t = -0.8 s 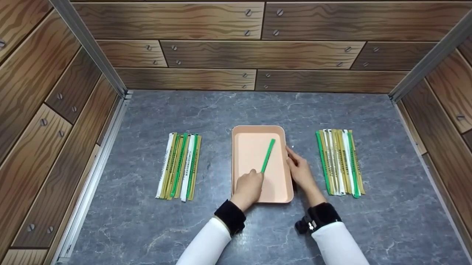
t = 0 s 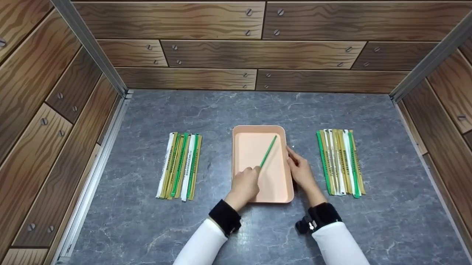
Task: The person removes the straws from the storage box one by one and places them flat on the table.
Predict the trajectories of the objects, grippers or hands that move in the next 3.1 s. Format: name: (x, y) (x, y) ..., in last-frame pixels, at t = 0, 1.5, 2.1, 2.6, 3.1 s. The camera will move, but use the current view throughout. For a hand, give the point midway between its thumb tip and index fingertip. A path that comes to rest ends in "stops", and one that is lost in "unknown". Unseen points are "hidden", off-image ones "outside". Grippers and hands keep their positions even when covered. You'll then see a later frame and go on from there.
green paper-wrapped straw: (265, 158) (189, 158) (194, 160) hidden hidden
left hand: (262, 179) (194, 178) (198, 175) (205, 166) (198, 154)
right hand: (291, 154) (292, 155) (292, 154) (297, 153) (317, 154)

